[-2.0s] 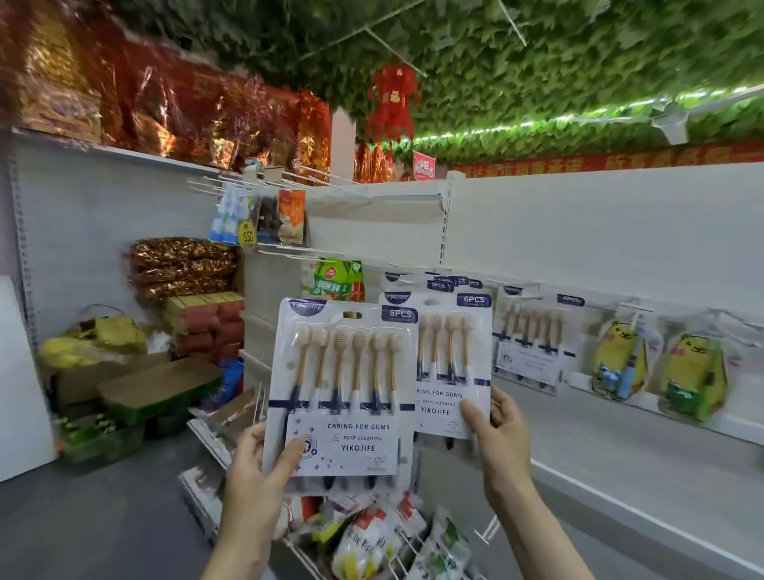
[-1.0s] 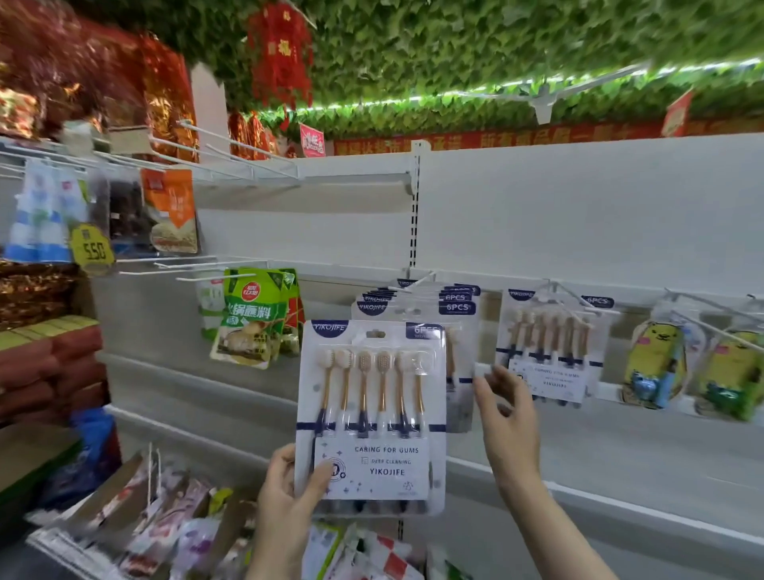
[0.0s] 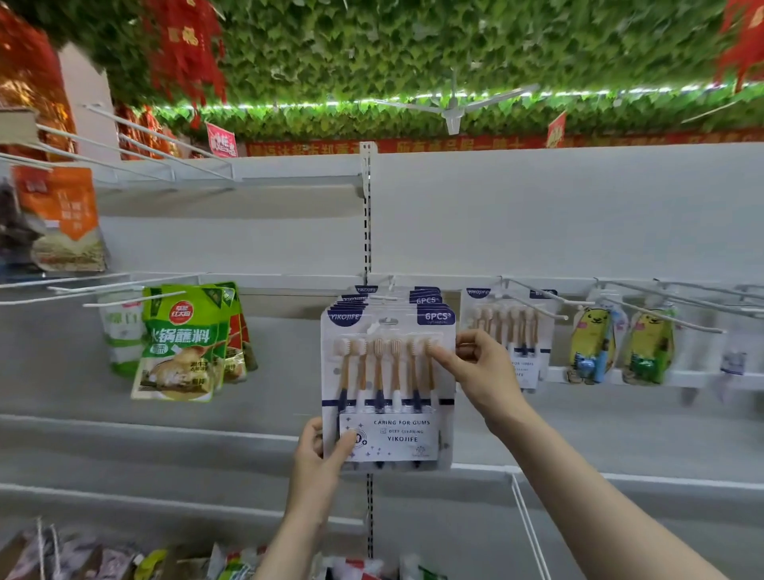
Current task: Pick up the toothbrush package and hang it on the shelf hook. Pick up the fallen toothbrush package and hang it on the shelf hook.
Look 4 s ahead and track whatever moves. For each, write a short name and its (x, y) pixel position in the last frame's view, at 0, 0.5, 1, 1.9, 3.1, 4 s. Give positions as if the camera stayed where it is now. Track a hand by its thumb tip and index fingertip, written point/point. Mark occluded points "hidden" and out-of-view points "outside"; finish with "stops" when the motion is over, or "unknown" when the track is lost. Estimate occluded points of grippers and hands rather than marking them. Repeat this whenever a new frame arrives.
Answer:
left hand: (358, 431)/(342, 420) (355, 419)/(347, 409) (358, 439)/(347, 437) outside outside outside
right hand: (429, 344)/(445, 341) (424, 339)/(441, 337) (435, 373)/(450, 370) outside unknown

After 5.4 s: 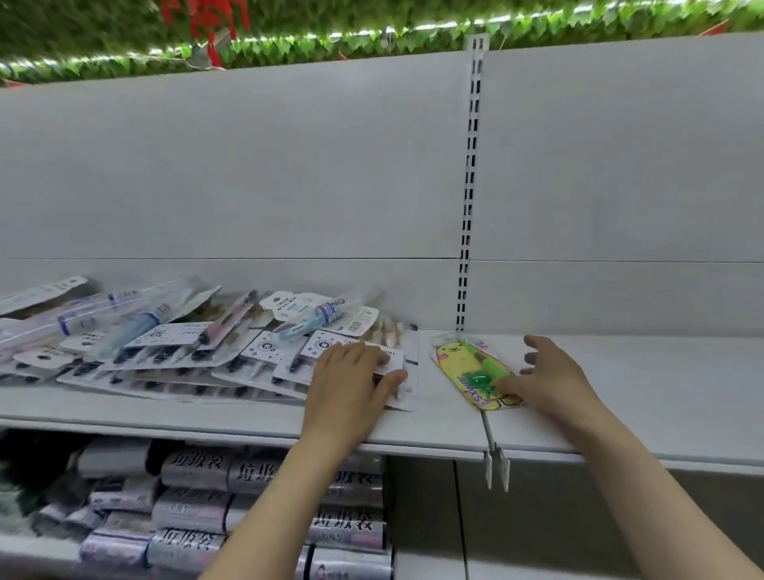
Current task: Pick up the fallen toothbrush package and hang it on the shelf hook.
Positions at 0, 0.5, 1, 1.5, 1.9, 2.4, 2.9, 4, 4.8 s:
yellow bear pack with green toothbrush: (474, 371) (475, 358) (444, 314) (227, 546) outside outside outside outside outside
left hand: (400, 370)/(386, 360) (401, 368)/(387, 355) (441, 354)/(427, 349) outside outside outside outside outside outside
right hand: (493, 387)/(523, 339) (493, 386)/(511, 359) (466, 374)/(484, 344) outside/(253, 559) outside outside outside outside outside

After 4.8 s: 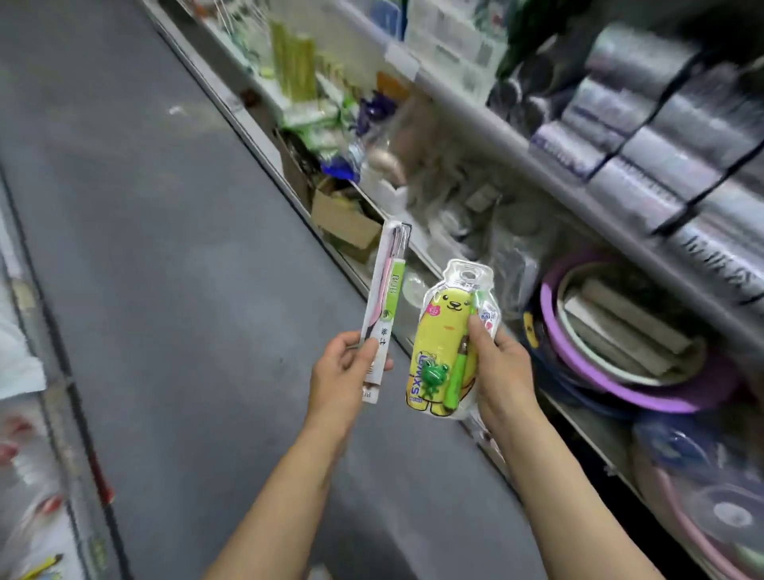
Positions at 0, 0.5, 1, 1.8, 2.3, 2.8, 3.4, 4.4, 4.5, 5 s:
yellow bear pack with green toothbrush: (450, 341) (390, 30) outside outside outside outside outside outside outside outside
slim pink, black and green toothbrush pack: (386, 309) outside outside outside outside outside outside outside outside outside
left hand: (373, 341)/(373, 337) outside outside outside outside outside outside outside outside outside
right hand: (467, 319)/(456, 324) outside outside outside outside outside outside outside outside outside

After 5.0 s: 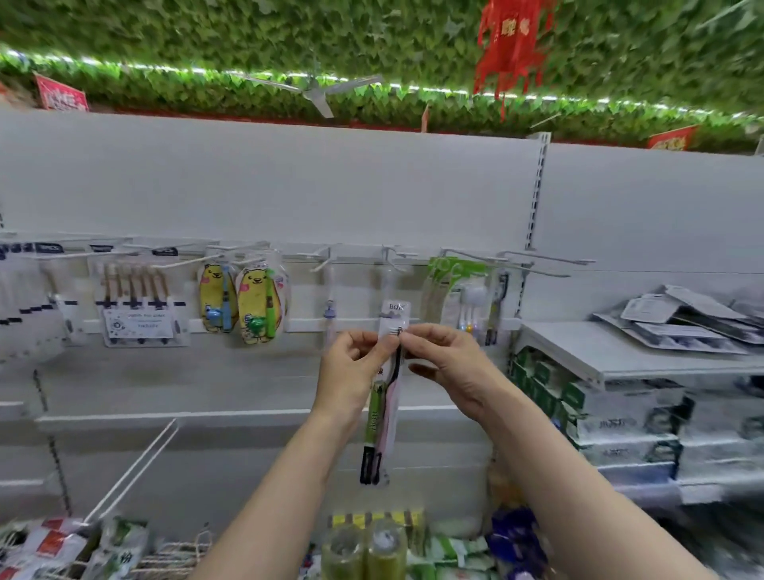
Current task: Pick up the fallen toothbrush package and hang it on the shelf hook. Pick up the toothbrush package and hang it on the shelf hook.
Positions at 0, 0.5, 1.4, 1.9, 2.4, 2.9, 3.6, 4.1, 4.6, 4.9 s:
slim pink, black and green toothbrush pack: (384, 393) (543, 387) (518, 329) (494, 319) (483, 318) (470, 308) stops
left hand: (396, 335)/(383, 338) (578, 412)/(572, 412) (544, 337)/(544, 335) (516, 330)/(516, 325) (520, 341)/(495, 336) outside/(739, 324) outside outside outside outside
right hand: (397, 338)/(396, 338) (589, 336)/(586, 336) (548, 286)/(545, 287) (526, 285)/(531, 280) (552, 301)/(545, 302) outside outside outside outside outside

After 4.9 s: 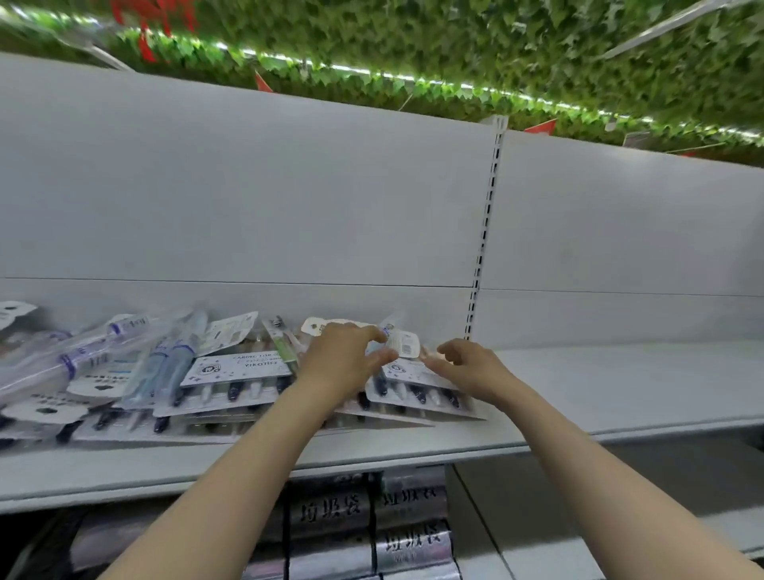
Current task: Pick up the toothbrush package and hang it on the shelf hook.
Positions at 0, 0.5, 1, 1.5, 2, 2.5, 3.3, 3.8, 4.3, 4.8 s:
blue toothbrush in clear tube: (384, 335) (376, 337) (391, 350) (376, 317) (334, 299) (305, 291) (266, 325) outside hidden hidden
yellow bear pack with green toothbrush: (340, 325) (340, 325) (340, 325) (343, 325) (346, 324) (349, 324) (319, 333) outside hidden hidden
left hand: (396, 349)/(387, 338) (370, 342)/(356, 338) (369, 340)/(352, 340) (378, 320)/(358, 309) (355, 325)/(326, 300) (329, 302)/(323, 308) (296, 357)/(283, 348) outside unknown
right hand: (424, 354)/(438, 351) (381, 332)/(379, 316) (387, 331)/(387, 319) (378, 321)/(384, 295) (344, 297)/(348, 284) (366, 329)/(368, 327) (346, 318)/(330, 324) outside unknown

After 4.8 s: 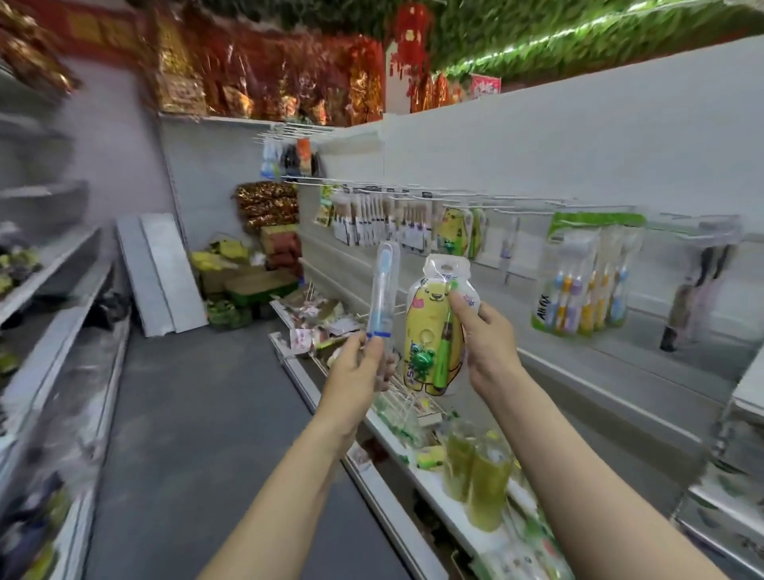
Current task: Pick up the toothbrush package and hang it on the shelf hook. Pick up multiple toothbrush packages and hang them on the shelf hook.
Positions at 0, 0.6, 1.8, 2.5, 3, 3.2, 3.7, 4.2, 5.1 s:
blue toothbrush in clear tube: (381, 313) (326, 263) (394, 235) (404, 245) (434, 259) (449, 255) (471, 262) (509, 260) (527, 256)
yellow bear pack with green toothbrush: (436, 325) (366, 273) (425, 231) (439, 229) stops
left hand: (381, 339)/(391, 344) (326, 275)/(328, 268) (391, 246)/(395, 241) (400, 256)/(406, 251) (431, 270)/(439, 263) (447, 270)/(453, 261) (468, 274)/(472, 267) (505, 276)/(509, 270) (506, 347)/(505, 342)
right hand: (448, 296)/(445, 303) (369, 253)/(373, 258) (426, 213)/(430, 217) (418, 227)/(423, 231) (441, 239)/(444, 241) (455, 235)/(456, 237) (481, 239)/(481, 243) (515, 241)/(520, 245) (518, 346)/(531, 357)

